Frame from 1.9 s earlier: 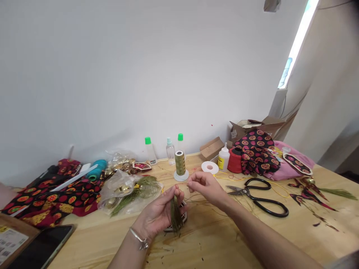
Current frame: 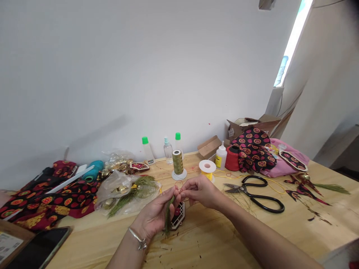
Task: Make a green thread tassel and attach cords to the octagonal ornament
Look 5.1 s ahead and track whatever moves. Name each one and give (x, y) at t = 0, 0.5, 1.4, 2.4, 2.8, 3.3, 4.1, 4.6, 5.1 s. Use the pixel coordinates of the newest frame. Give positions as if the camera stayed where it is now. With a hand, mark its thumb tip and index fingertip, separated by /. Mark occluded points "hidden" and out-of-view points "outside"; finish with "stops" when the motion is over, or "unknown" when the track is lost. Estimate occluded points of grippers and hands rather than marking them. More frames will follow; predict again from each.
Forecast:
green thread tassel: (168, 216) (168, 215) (173, 206) (171, 200) (171, 200) (171, 202) (171, 203) (172, 204) (174, 208)
thin red cord: (180, 194) (180, 185) (180, 185) (178, 182) (182, 179) (189, 174) (194, 192) (198, 201) (199, 203)
left hand: (173, 190)/(174, 188) (175, 190)/(175, 188) (180, 189)/(182, 186) (178, 182)/(178, 181) (178, 183)/(177, 181) (179, 186)/(177, 184) (181, 187)/(181, 190) (182, 188)/(182, 192) (184, 191)/(185, 197)
right hand: (179, 194)/(180, 197) (181, 184)/(182, 185) (181, 185)/(180, 184) (183, 184)/(182, 186) (191, 179)/(189, 180) (205, 160)/(206, 160) (200, 167)/(203, 167) (201, 164)/(197, 163) (186, 188)/(186, 193)

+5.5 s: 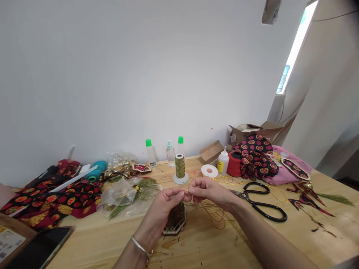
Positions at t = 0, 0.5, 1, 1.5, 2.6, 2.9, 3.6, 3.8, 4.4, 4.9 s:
green thread tassel: (176, 211) (175, 199) (175, 201) (171, 201) (175, 204) (175, 205) (174, 207) stops
thin red cord: (202, 208) (181, 187) (180, 189) (175, 188) (178, 190) (179, 191) (180, 189) (182, 185) (182, 189) (182, 191)
left hand: (186, 193)/(187, 197) (177, 184)/(179, 186) (178, 185)/(181, 186) (169, 185)/(169, 181) (178, 185)/(180, 185) (178, 186)/(179, 188) (179, 187)/(180, 186) (180, 188)/(182, 188) (182, 189)/(183, 191) (181, 189)/(182, 197)
right hand: (190, 190)/(190, 196) (176, 202)/(181, 198) (179, 199)/(177, 208) (179, 209)/(181, 214) (178, 196)/(183, 208) (177, 198)/(182, 210) (184, 183)/(177, 186) (185, 182)/(177, 188) (182, 190)/(182, 195) (183, 192)/(185, 194)

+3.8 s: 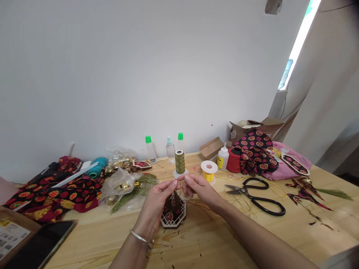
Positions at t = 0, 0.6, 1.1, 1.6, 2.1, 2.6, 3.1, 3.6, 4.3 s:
green thread tassel: (174, 201) (174, 202) (174, 204) (173, 203) (167, 195) (161, 193) (173, 205) stops
thin red cord: (182, 180) (181, 184) (182, 186) (181, 185) (183, 180) (181, 176) (184, 186) stops
left hand: (180, 183)/(181, 183) (181, 184)/(182, 186) (180, 185)/(181, 192) (179, 183)/(181, 190) (170, 177)/(170, 177) (160, 176)/(160, 175) (181, 187)/(183, 190) (183, 186)/(184, 190) (183, 187)/(186, 189)
right hand: (184, 177)/(177, 183) (181, 185)/(181, 190) (182, 187)/(184, 189) (185, 189)/(181, 187) (189, 180)/(189, 183) (197, 175)/(199, 179) (186, 184)/(183, 187) (185, 188)/(180, 193) (185, 185)/(184, 191)

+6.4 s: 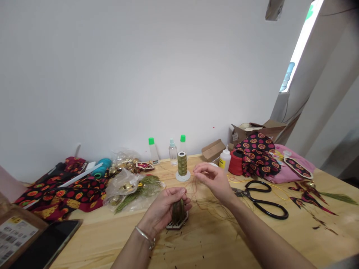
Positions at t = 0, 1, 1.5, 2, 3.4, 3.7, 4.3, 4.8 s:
green thread tassel: (178, 211) (177, 214) (179, 220) (180, 218) (185, 219) (194, 221) (188, 214) (188, 213)
thin red cord: (193, 187) (196, 193) (189, 201) (194, 189) (201, 198) (204, 199) (199, 202) (203, 202)
left hand: (186, 191)/(186, 195) (189, 195)/(188, 199) (195, 203)/(195, 208) (196, 202)/(194, 205) (192, 200)/(192, 202) (193, 204)/(195, 208) (192, 199)/(191, 204) (191, 200)/(192, 199)
right hand: (196, 174)/(196, 176) (225, 151)/(225, 151) (159, 170)/(162, 168) (188, 139)/(187, 139) (215, 190)/(217, 199) (215, 183)/(211, 188) (220, 197)/(220, 206) (225, 189)/(226, 200)

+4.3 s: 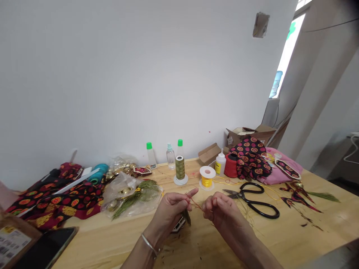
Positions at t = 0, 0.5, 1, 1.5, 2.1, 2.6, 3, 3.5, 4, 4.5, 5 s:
green thread tassel: (186, 216) (186, 215) (191, 233) (195, 238) (197, 234) (196, 230) (197, 230) (197, 232) (195, 232) (194, 228) (194, 223)
thin red cord: (196, 204) (200, 204) (206, 212) (206, 216) (208, 212) (205, 211) (204, 205) (202, 205) (198, 207) stops
left hand: (189, 202)/(189, 206) (189, 202)/(190, 202) (199, 220)/(201, 222) (203, 224)/(205, 226) (204, 214)/(205, 215) (202, 209)/(203, 200) (203, 211)/(203, 194) (204, 214)/(204, 194) (204, 215)/(206, 220) (198, 200)/(202, 217) (193, 195)/(197, 207)
right hand: (216, 199)/(216, 207) (220, 191)/(221, 201) (214, 185)/(214, 193) (216, 185)/(217, 194) (222, 193)/(223, 204) (219, 201)/(220, 212) (210, 195)/(208, 192) (200, 197)/(204, 186) (189, 198)/(194, 185) (197, 193)/(195, 184) (201, 200)/(197, 197)

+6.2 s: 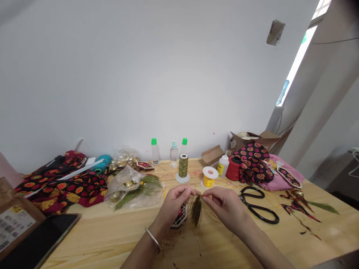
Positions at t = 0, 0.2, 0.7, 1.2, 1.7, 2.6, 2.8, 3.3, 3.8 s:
green thread tassel: (197, 207) (197, 201) (194, 199) (195, 202) (199, 206) (205, 207) (206, 207) (206, 202) (204, 197)
thin red cord: (200, 196) (198, 191) (196, 192) (196, 191) (192, 192) (217, 214) stops
left hand: (192, 187)/(195, 196) (191, 187)/(195, 190) (188, 187)/(192, 193) (189, 187)/(191, 194) (184, 184)/(184, 189) (198, 197)/(198, 209) (198, 198)/(197, 211) (197, 195)/(198, 205) (202, 200)/(203, 209)
right hand: (205, 197)/(202, 200) (205, 194)/(202, 197) (202, 196)/(203, 190) (201, 195)/(197, 197) (198, 196)/(199, 202) (201, 195)/(203, 200) (202, 198)/(204, 203) (203, 195)/(204, 199) (203, 188)/(205, 194)

